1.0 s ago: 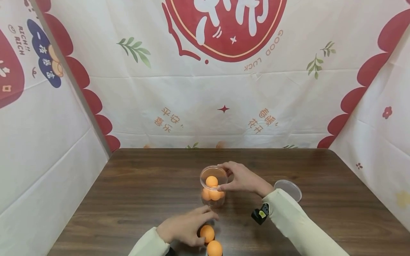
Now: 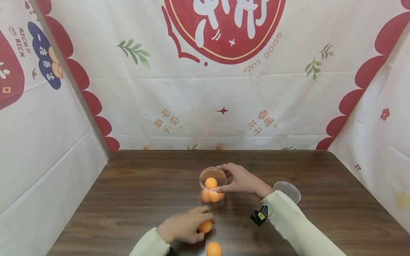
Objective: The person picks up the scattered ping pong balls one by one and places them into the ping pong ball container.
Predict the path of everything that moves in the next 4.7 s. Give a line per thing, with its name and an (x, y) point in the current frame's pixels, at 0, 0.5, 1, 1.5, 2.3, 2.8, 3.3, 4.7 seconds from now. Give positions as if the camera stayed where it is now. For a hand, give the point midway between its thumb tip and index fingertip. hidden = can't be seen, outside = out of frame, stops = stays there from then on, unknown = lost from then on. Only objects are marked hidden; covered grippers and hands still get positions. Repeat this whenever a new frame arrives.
orange ping pong ball: (205, 225) (201, 210) (204, 197) (211, 184) (211, 178) (210, 181) (209, 184) (207, 185)
left hand: (216, 230) (211, 213) (214, 201) (222, 185) (223, 178) (221, 180) (222, 181) (213, 198)

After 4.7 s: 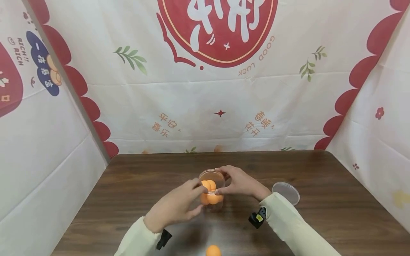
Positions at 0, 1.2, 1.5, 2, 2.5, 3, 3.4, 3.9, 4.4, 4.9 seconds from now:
orange ping pong ball: (213, 252) hidden hidden (208, 220) (205, 190) (212, 175) (214, 178) (217, 183) stops
left hand: (211, 200) outside outside (219, 224) (217, 192) (224, 178) (226, 179) (225, 180) (224, 180) (217, 181)

